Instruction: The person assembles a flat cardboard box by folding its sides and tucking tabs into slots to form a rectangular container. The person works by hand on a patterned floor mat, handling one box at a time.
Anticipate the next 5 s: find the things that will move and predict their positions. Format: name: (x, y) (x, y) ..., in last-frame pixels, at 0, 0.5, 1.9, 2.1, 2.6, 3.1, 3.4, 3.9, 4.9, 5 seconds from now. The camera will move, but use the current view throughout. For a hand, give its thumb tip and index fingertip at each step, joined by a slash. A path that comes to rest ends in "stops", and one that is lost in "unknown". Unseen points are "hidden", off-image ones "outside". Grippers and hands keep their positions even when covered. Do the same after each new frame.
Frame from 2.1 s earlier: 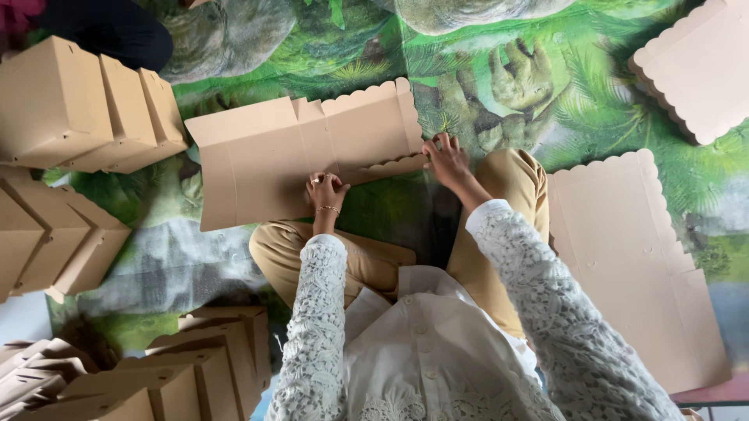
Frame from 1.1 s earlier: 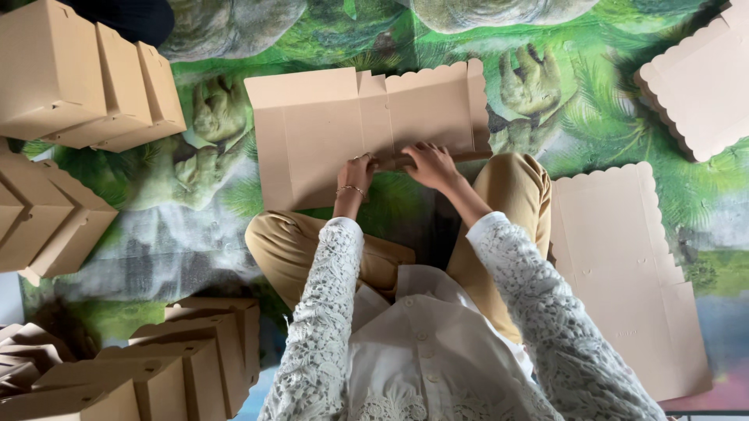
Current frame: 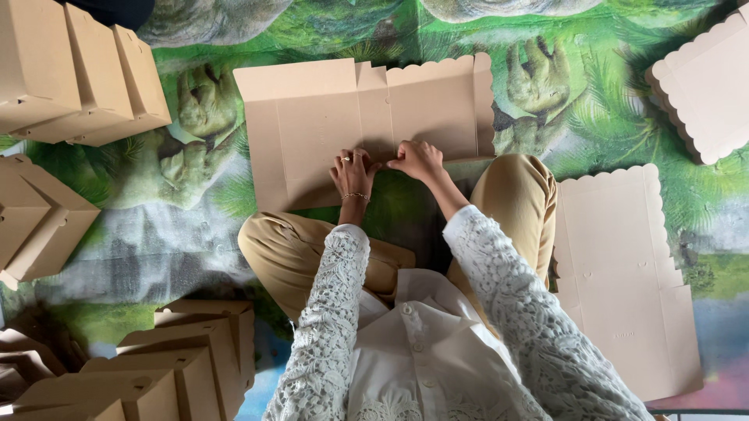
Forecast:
brown cardboard box blank with scalloped lid: (371, 118) (371, 121) (374, 121) (374, 108) (391, 125) (389, 125) stops
left hand: (379, 166)/(365, 159) (377, 170)/(364, 163) (369, 204)/(354, 169) (357, 208)/(344, 165) (353, 181)/(352, 175) (360, 178)/(351, 164) (353, 193)/(355, 177) (363, 188)/(348, 164) (349, 186)/(324, 165) (350, 187)/(324, 164)
right hand: (390, 164)/(403, 162) (397, 167)/(400, 157) (387, 169)/(386, 145) (390, 147)/(388, 150) (413, 201)/(405, 184) (387, 168)/(388, 168) (381, 168)/(389, 176) (378, 169)/(385, 161) (361, 183)/(363, 172) (362, 183)/(362, 171)

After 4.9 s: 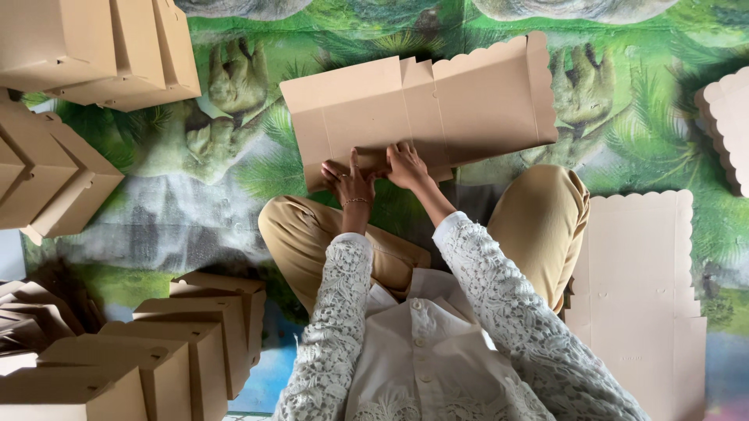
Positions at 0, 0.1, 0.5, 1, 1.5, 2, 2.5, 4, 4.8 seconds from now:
brown cardboard box blank with scalloped lid: (420, 115) (420, 112) (416, 113) (418, 111) (419, 113) (419, 113) (420, 113) (419, 111) (425, 93)
left hand: (374, 175)/(351, 150) (375, 175)/(351, 149) (371, 176)/(343, 149) (350, 183)/(321, 146) (351, 182)/(315, 141) (348, 185)/(315, 142) (340, 189)/(318, 148) (314, 191)/(308, 138) (319, 166)/(311, 160)
right hand: (387, 173)/(391, 162) (388, 172)/(390, 161) (399, 172)/(390, 160) (405, 165)/(403, 155) (382, 172)/(378, 161) (379, 175)/(374, 159) (393, 169)/(392, 160) (404, 166)/(414, 151) (413, 142)/(414, 131)

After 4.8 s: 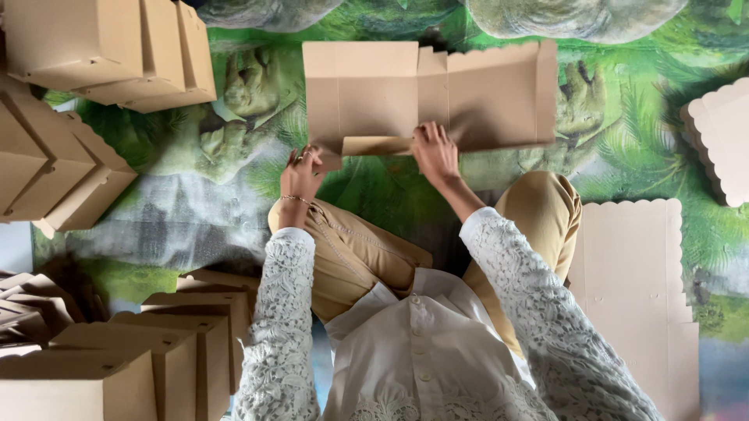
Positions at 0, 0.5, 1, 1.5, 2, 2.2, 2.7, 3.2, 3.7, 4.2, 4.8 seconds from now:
brown cardboard box blank with scalloped lid: (429, 101) (389, 91) (401, 89) (405, 85) (406, 82) (406, 78) (403, 78) (405, 78) (405, 82) (403, 84) (402, 93)
left hand: (326, 168)/(319, 162) (413, 199)/(414, 186) (400, 209)/(398, 183) (392, 198)/(391, 178) (393, 166)/(385, 163) (383, 156)/(379, 142) (397, 166)/(381, 160) (361, 165)/(340, 151) (361, 186)/(347, 173) (359, 187)/(338, 173) (365, 189)/(360, 187)
right hand: (417, 146)/(418, 136) (440, 149)/(422, 144) (460, 179)/(456, 171) (454, 190)/(455, 175) (457, 157)/(454, 159) (460, 151)/(463, 135) (440, 153)/(440, 152) (446, 162)/(445, 146) (470, 161)/(472, 148) (473, 180)/(465, 152) (377, 178)/(364, 168)

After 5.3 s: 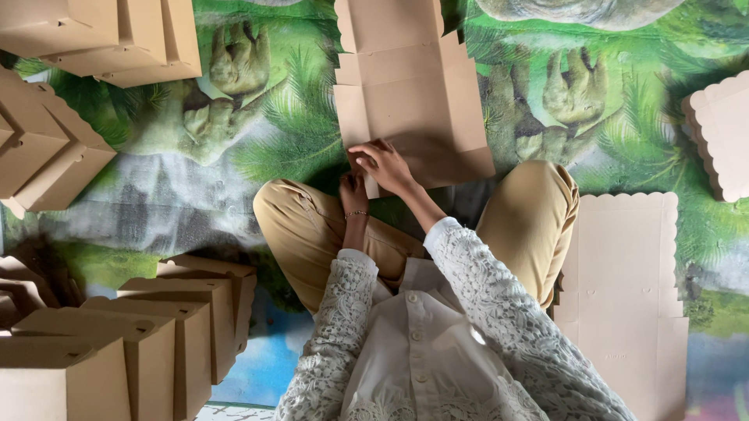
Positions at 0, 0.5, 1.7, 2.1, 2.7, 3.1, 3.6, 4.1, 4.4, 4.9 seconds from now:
brown cardboard box blank with scalloped lid: (400, 70) (397, 71) (399, 73) (397, 72) (397, 77) (395, 80) (394, 80) (392, 81) stops
left hand: (358, 174)/(358, 175) (358, 180)/(359, 180) (459, 192)/(461, 150) (461, 170)/(459, 152) (371, 161)/(355, 147) (343, 156)/(339, 158) (346, 165)/(347, 172) (352, 171)/(355, 178) (350, 172)/(355, 177) (359, 163)/(359, 170)
right hand: (360, 159)/(350, 150) (358, 163)/(357, 149) (485, 138)/(474, 127) (482, 140)/(471, 134) (459, 146)/(457, 165) (420, 186)/(425, 154) (378, 172)/(386, 182) (371, 168)/(379, 180) (367, 167)/(375, 177) (371, 181)/(381, 196)

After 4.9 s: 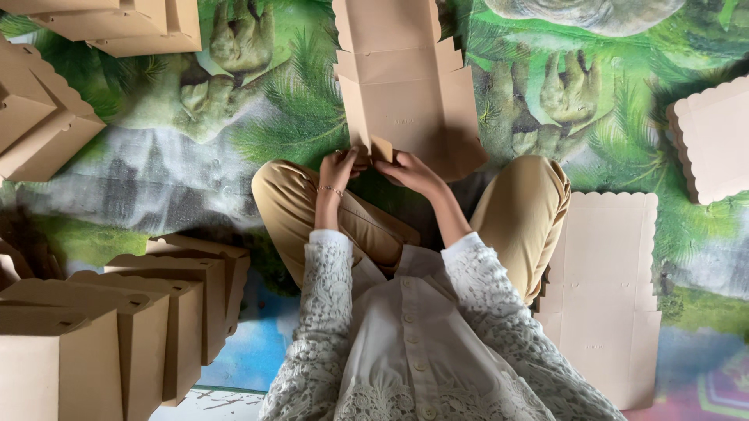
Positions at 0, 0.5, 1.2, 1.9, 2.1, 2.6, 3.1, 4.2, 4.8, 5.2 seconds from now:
brown cardboard box blank with scalloped lid: (396, 68) (370, 101) (368, 118) (368, 117) (367, 117) (369, 111) (384, 81) stops
left hand: (362, 148)/(361, 155) (399, 169)/(382, 146) (400, 184)/(386, 179) (397, 197)/(377, 188) (395, 197)/(380, 187) (390, 196)/(372, 186) (361, 167)/(358, 171) (378, 170)/(363, 166) (377, 172)/(370, 172) (376, 174)/(374, 176)
right hand: (374, 165)/(384, 181) (419, 170)/(414, 178) (407, 175)/(405, 187) (405, 181)/(407, 187) (405, 184)/(404, 189) (398, 186)/(399, 189) (387, 170)/(392, 173) (386, 169)/(383, 169) stops

